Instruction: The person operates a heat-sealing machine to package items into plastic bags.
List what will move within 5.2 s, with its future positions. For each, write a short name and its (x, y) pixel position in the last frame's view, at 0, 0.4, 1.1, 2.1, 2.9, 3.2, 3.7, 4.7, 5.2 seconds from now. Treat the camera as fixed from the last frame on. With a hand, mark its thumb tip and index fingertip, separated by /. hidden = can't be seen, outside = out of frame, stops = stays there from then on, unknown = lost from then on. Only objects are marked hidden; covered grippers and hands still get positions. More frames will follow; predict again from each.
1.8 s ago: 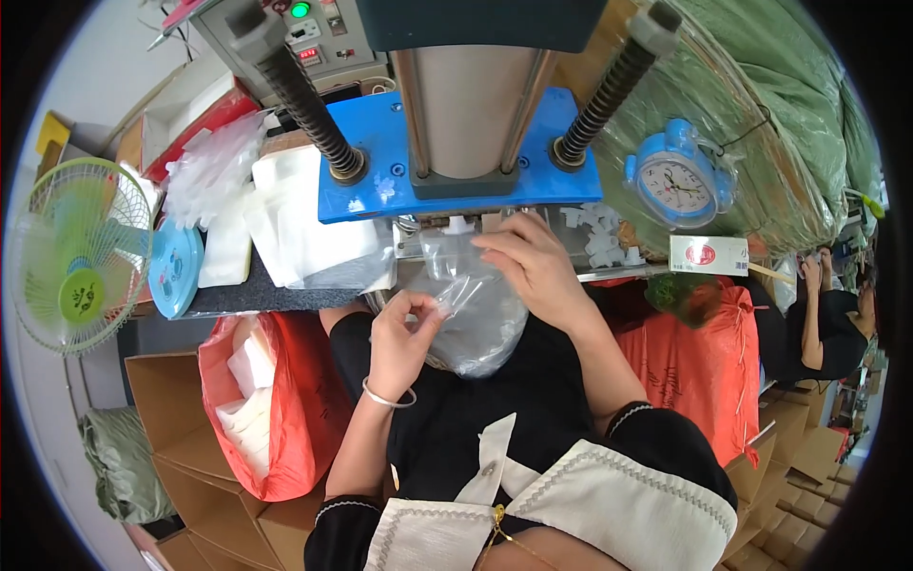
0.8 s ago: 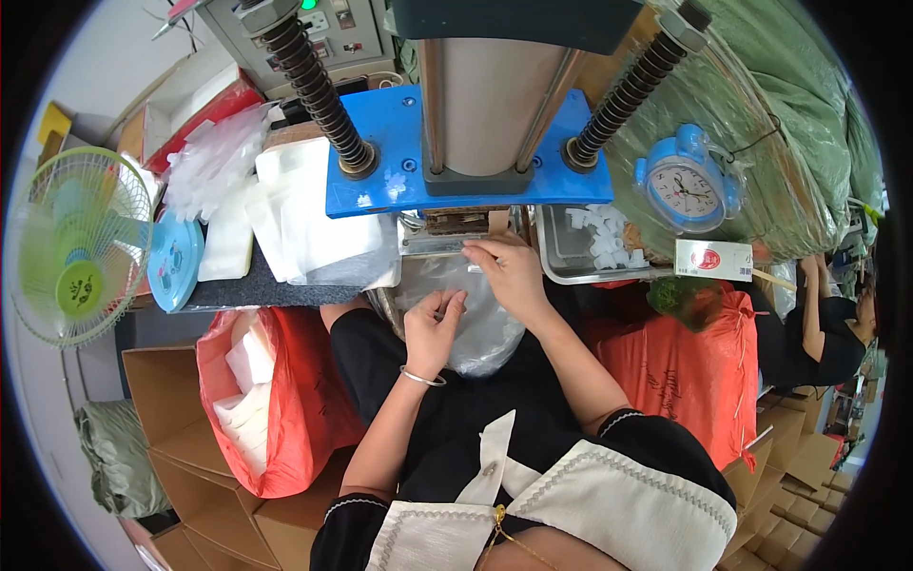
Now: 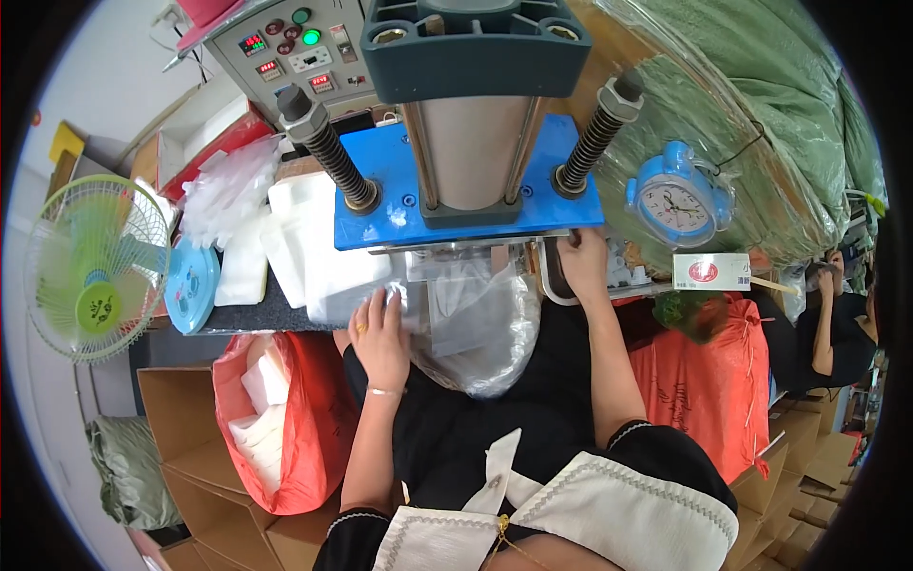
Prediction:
clear plastic pouch: (364, 301) (432, 316) (467, 283) hidden hidden hidden hidden hidden hidden
clear plastic pouch: hidden hidden hidden (466, 307) (464, 287) hidden hidden hidden hidden
clear plastic pouch: hidden hidden hidden hidden (371, 306) (462, 307) (467, 286) hidden hidden
white plastic spout: hidden hidden hidden (484, 272) (473, 254) (469, 246) hidden hidden hidden
white plastic spout: hidden hidden hidden hidden (552, 255) (476, 275) hidden hidden hidden
left hand: (397, 310)/(389, 298) (455, 327)/(443, 322) (426, 268)/(391, 258) (473, 306)/(475, 311) (400, 319)/(389, 315) (454, 318)/(448, 320) (444, 268)/(430, 276) (476, 315)/(473, 318) (482, 306)/(481, 310)
right hand: (563, 238)/(566, 229) (495, 285)/(489, 279) (558, 235)/(557, 220) (492, 269)/(482, 254) (555, 260)/(555, 244) (493, 274)/(478, 253) (579, 244)/(579, 232) (487, 276)/(481, 268) (498, 264)/(491, 252)

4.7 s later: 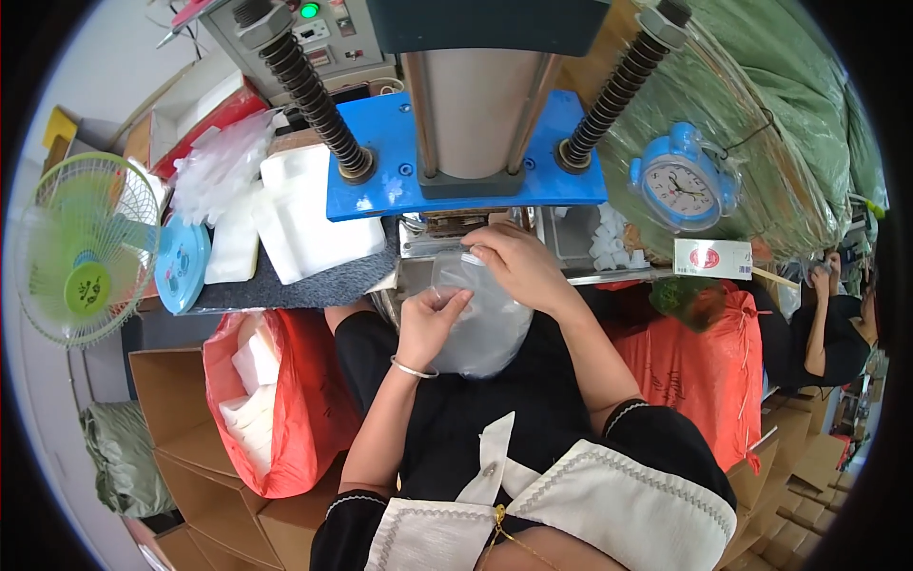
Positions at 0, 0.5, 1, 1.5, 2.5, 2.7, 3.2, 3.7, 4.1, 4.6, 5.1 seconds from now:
clear plastic pouch: (459, 290) (466, 281) (458, 267) hidden hidden hidden hidden hidden hidden hidden hidden
clear plastic pouch: hidden hidden hidden hidden (345, 263) (348, 282) (454, 283) (459, 266) (454, 270) hidden hidden
clear plastic pouch: hidden hidden hidden hidden hidden hidden hidden hidden (353, 281) (453, 282) (466, 286)
white plastic spout: hidden hidden hidden hidden hidden hidden hidden hidden (546, 229) (480, 248) (478, 247)
left hand: (467, 297)/(464, 300) (473, 287)/(472, 291) (405, 252)/(363, 235) (430, 306)/(418, 310) (395, 285)/(360, 256) (370, 288)/(362, 290) (466, 293)/(459, 298) (433, 253)/(418, 260) (377, 301)/(371, 302) (446, 293)/(453, 297) (452, 296)/(454, 297)
right hand: (478, 256)/(472, 249) (489, 244)/(482, 232) (556, 223)/(552, 208) (516, 246)/(501, 232) (551, 222)/(554, 207) (555, 215)/(562, 203) (474, 251)/(474, 235) (552, 212)/(552, 197) (544, 232)/(549, 218) (482, 247)/(472, 233) (480, 245)/(474, 230)

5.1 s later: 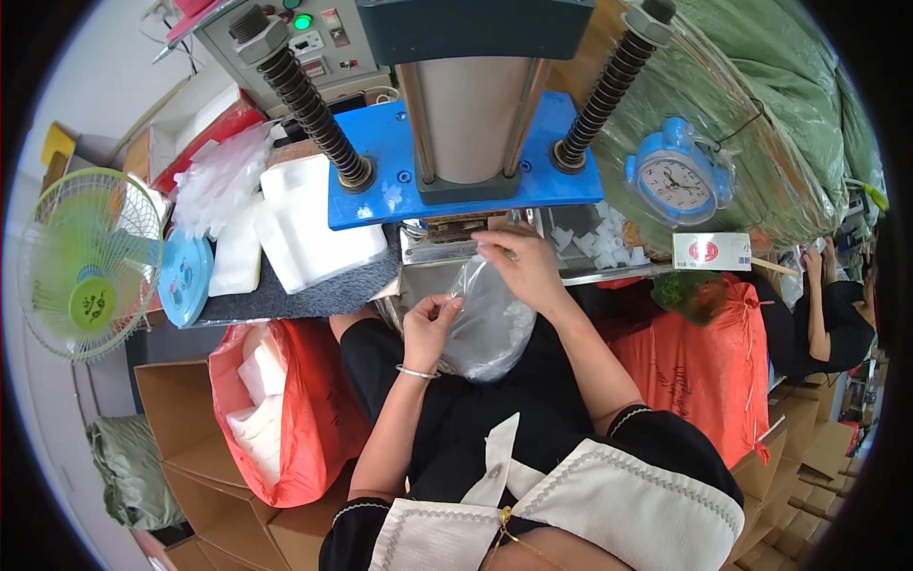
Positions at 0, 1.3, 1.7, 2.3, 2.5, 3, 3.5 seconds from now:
clear plastic pouch: (471, 288) (458, 255) hidden hidden hidden hidden hidden
clear plastic pouch: hidden hidden hidden hidden (355, 290) (455, 287) (464, 274)
white plastic spout: hidden (514, 251) (482, 247) hidden hidden hidden hidden
white plastic spout: hidden hidden hidden hidden (569, 226) (472, 256) hidden
left hand: (457, 299)/(459, 300) (436, 307)/(419, 306) (467, 290)/(468, 293) (386, 280)/(351, 247) (381, 305)/(376, 297) (470, 291)/(468, 299) (435, 254)/(419, 258)
right hand: (484, 248)/(478, 233) (521, 256)/(518, 231) (488, 249)/(484, 229) (543, 232)/(542, 221) (562, 232)/(569, 218) (477, 252)/(476, 237) (570, 227)/(562, 206)

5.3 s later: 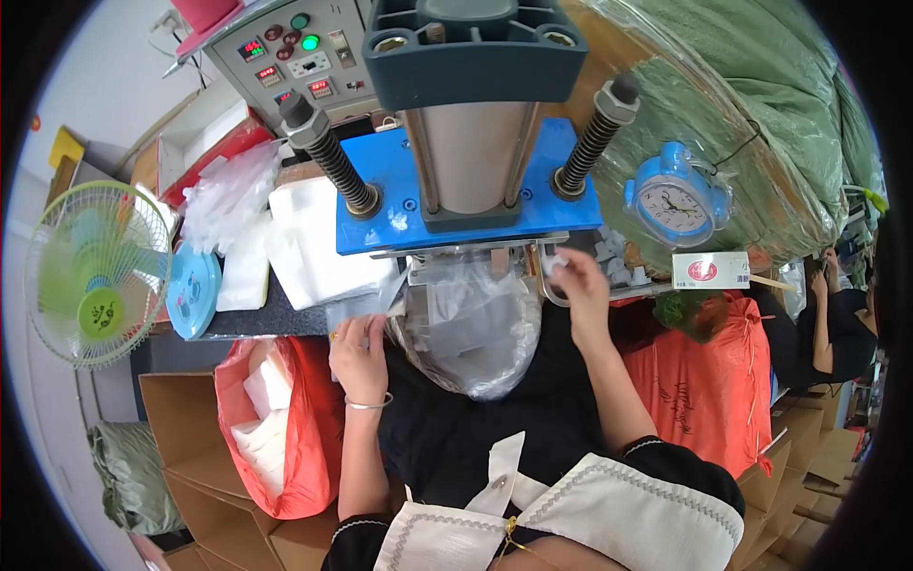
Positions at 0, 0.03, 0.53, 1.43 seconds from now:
clear plastic pouch: (364, 304) (375, 307) (449, 312) (462, 295)
white plastic spout: (552, 263) (544, 269) (480, 286) hidden
left hand: (384, 324)/(380, 319) (384, 321)/(380, 321) (461, 323)/(456, 327) (457, 281)/(454, 292)
right hand: (556, 271)/(555, 251) (550, 278)/(547, 258) (491, 281)/(476, 265) (582, 245)/(592, 231)

